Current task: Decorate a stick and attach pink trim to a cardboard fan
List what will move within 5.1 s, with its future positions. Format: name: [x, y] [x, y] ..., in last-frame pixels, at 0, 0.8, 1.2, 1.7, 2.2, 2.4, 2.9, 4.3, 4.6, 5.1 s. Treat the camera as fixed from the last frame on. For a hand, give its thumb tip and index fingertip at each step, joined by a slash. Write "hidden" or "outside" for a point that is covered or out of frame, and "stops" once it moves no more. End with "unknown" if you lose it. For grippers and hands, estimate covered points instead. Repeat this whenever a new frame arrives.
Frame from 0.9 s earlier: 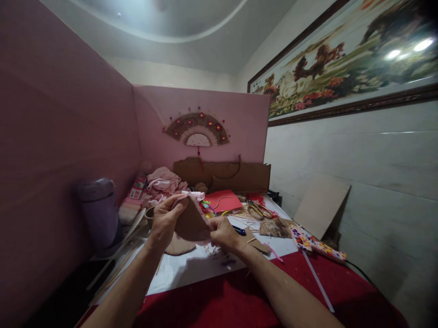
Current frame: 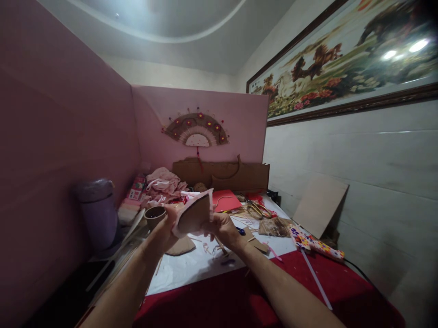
cardboard fan piece with pink trim: [194, 215] [192, 202] [187, 200] [188, 202] [192, 203] [191, 203] [190, 203] [259, 203] stops
floral hot glue gun with glue stick: [305, 240] [305, 240] [305, 240] [305, 240] [305, 240] [305, 235] [304, 236] [301, 234] [303, 229] [321, 207]
left hand: [171, 204]/[198, 203] [197, 209]/[194, 211] [191, 204]/[190, 201] [195, 210]/[191, 208] [198, 210]/[194, 208] [199, 212]/[193, 207] [197, 213]/[191, 207] [267, 201]/[263, 198] stops
right hand: [200, 225]/[204, 230] [201, 223]/[204, 223] [204, 216]/[205, 221] [214, 204]/[217, 210] [291, 207]/[286, 208] [317, 243]/[313, 229] [320, 250]/[309, 233] [314, 245]/[302, 227] [311, 242]/[302, 225] [322, 213]/[317, 217]

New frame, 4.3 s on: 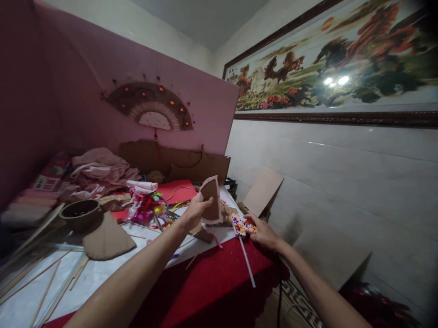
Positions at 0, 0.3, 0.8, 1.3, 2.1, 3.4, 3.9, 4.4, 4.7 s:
cardboard fan piece with pink trim: [210, 200] [210, 200] [211, 200] [196, 195] [155, 209] [169, 224] [172, 228] stops
floral hot glue gun with glue stick: [242, 225] [244, 222] [258, 205] [246, 200] [239, 201] hidden [201, 221] stops
left hand: [217, 199]/[215, 194] [216, 197]/[213, 193] [217, 197]/[213, 194] [202, 196]/[199, 190] [161, 207]/[159, 197] [172, 224]/[179, 214] [176, 229]/[183, 219] stops
right hand: [250, 233]/[244, 219] [248, 231]/[244, 217] [259, 209]/[255, 212] [248, 204]/[245, 210] [234, 202]/[235, 202] unknown

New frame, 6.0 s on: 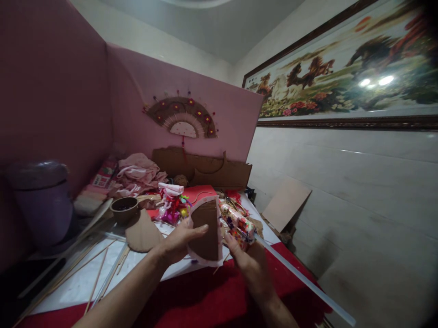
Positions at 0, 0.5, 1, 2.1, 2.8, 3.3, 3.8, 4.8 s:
floral hot glue gun with glue stick: [238, 224] [238, 223] [238, 224] [238, 231] [239, 233] [239, 234] [239, 230] [238, 235]
right hand: [226, 232]/[220, 220] [227, 229]/[223, 217] [227, 228]/[224, 215] [229, 241]/[226, 227] [229, 240]/[225, 226] [231, 242]/[222, 236] [231, 236]/[225, 226] [234, 255]/[222, 240]

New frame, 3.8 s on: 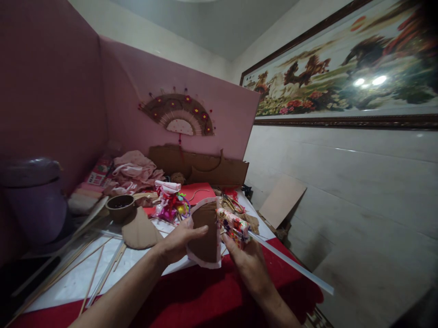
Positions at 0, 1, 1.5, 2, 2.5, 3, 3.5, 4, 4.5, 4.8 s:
floral hot glue gun with glue stick: [234, 226] [234, 231] [234, 233] [234, 236] [235, 241] [234, 242] [235, 238] [236, 246] [233, 247] [234, 250]
right hand: [226, 232]/[221, 222] [230, 250]/[218, 236] unknown

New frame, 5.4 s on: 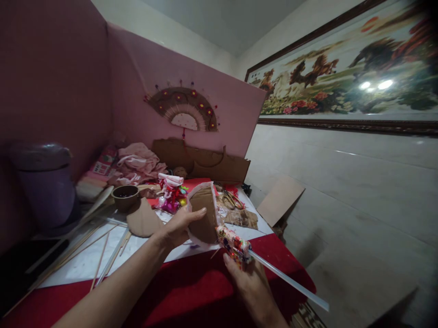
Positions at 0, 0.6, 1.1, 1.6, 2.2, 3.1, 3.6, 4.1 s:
right hand: [228, 253]/[222, 243] [227, 251]/[221, 245] [226, 255]/[223, 245] [227, 246]/[221, 237] [227, 241]/[220, 238] [225, 249]/[219, 245] [227, 253]/[223, 248] [228, 257]/[223, 254]

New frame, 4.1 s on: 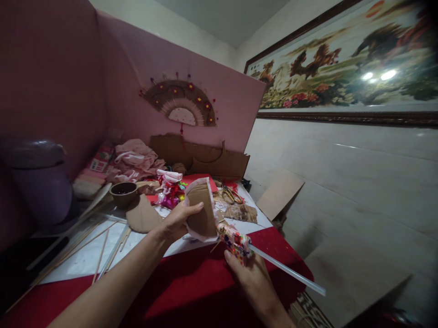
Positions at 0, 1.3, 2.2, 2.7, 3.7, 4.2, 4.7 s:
right hand: [227, 250]/[223, 247] [226, 246]/[222, 240] [224, 246]/[219, 238] unknown

